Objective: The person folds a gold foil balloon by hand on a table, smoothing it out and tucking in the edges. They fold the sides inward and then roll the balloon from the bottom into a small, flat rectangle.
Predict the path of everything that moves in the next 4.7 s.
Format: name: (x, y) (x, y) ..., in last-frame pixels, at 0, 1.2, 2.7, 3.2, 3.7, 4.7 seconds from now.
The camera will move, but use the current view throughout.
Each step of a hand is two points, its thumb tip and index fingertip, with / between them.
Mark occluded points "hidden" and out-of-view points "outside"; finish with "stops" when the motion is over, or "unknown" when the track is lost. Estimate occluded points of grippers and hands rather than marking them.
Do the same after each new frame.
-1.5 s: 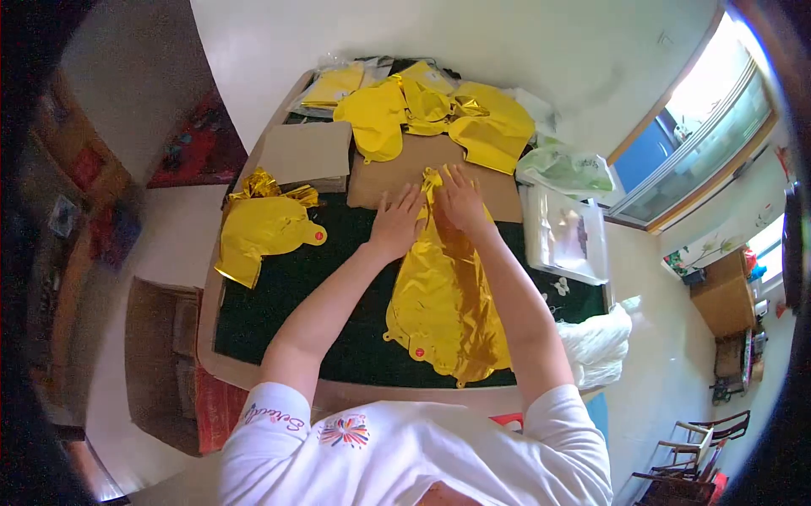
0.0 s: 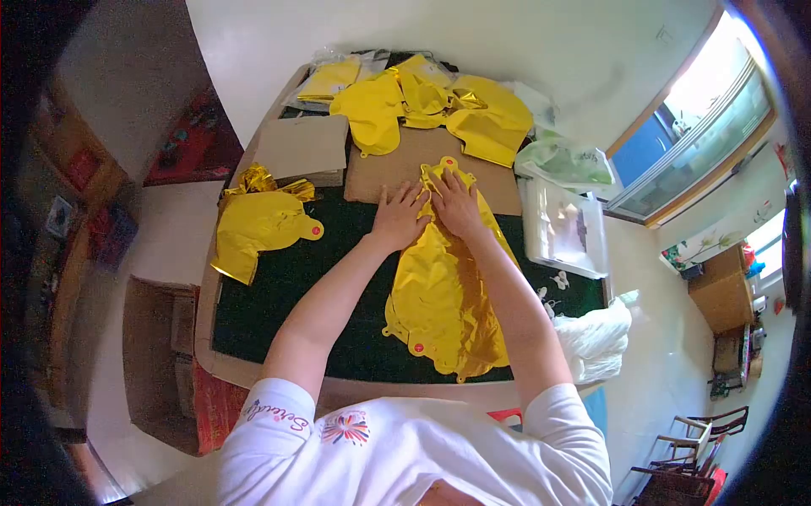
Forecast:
large gold foil balloon: (444, 272) (448, 275) (461, 273) (455, 271) (450, 268) (459, 269)
right hand: (435, 196)/(433, 177) (430, 196)/(422, 179) (515, 325)/(524, 319) (507, 275)/(510, 257) (455, 342)/(479, 282) (537, 303)/(565, 286)

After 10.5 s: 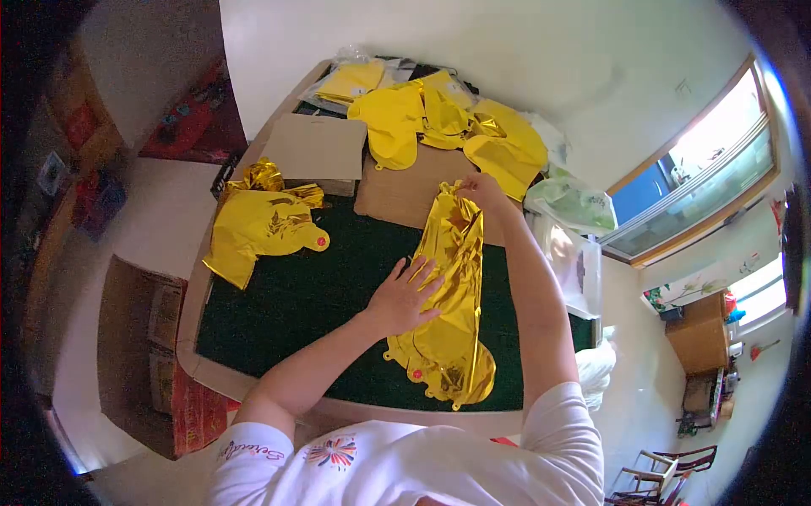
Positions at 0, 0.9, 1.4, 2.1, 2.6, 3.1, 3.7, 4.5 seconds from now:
right hand: (457, 193)/(460, 189) (461, 191)/(463, 185) (459, 192)/(462, 181) (496, 342)/(503, 342) (511, 355)/(499, 359) (450, 348)/(447, 319) (486, 359)/(487, 337) (483, 375)/(493, 363)

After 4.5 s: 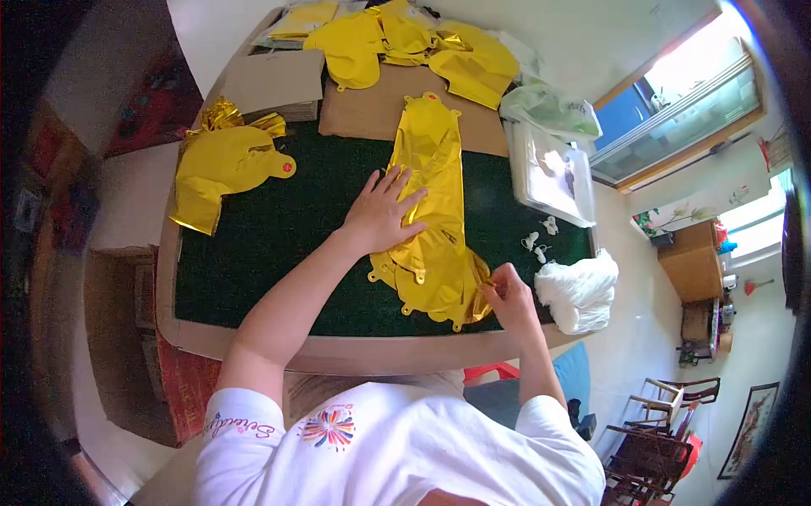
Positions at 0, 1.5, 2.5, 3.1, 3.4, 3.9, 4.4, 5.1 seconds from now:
right hand: (483, 290)/(491, 276) (444, 310)/(433, 285) (461, 286)/(445, 267) (457, 296)/(441, 286) (456, 299)/(438, 289) (424, 286)/(426, 262) (438, 272)/(436, 266) (444, 292)/(433, 269)

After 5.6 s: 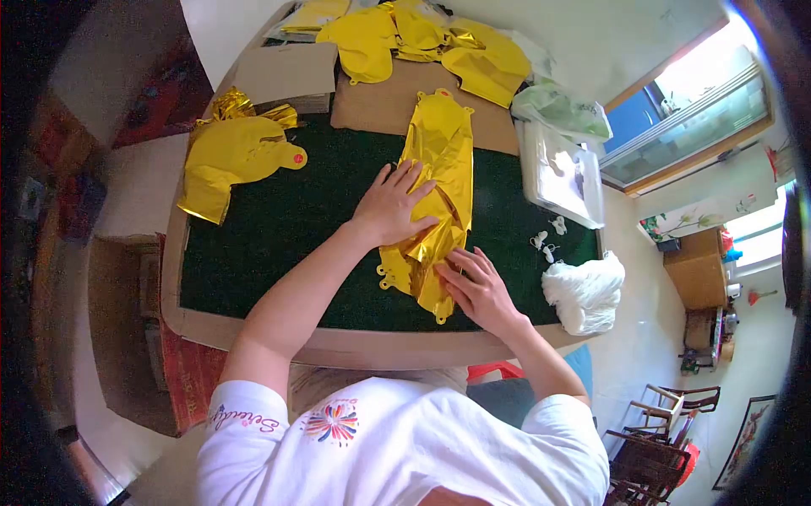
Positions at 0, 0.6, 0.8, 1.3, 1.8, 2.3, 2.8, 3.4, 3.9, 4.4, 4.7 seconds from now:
right hand: (451, 285)/(443, 268) (450, 281)/(438, 262) (449, 282)/(437, 261) (471, 223)/(464, 200) (446, 224)/(441, 194) (444, 225)/(441, 195) (444, 225)/(441, 195) (445, 226)/(442, 196) (445, 226)/(441, 196) (452, 220)/(449, 192) (479, 218)/(473, 189)

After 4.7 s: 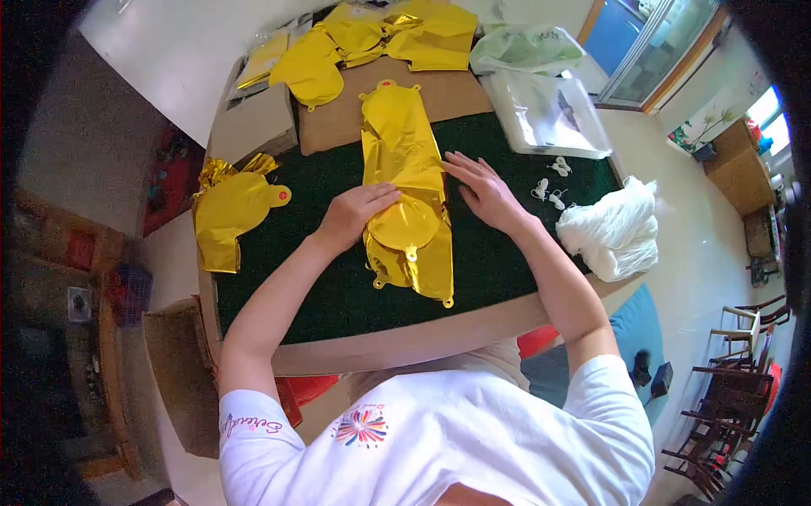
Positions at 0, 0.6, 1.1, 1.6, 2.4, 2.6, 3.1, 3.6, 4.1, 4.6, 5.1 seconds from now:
left hand: (379, 209)/(396, 195) (381, 211)/(398, 196) (384, 211)/(402, 195) (383, 214)/(400, 200) (379, 198)/(369, 178) (390, 204)/(365, 187) (377, 210)/(353, 194) (386, 226)/(391, 207) (375, 209)/(359, 188) (385, 230)/(405, 212) (382, 222)/(409, 209)
right hand: (463, 189)/(444, 164) (454, 202)/(434, 185) (452, 201)/(436, 190) (462, 205)/(431, 186) (459, 207)/(424, 198) (462, 200)/(430, 180) (437, 213)/(431, 185) (441, 204)/(431, 186) (438, 210)/(423, 196) stops

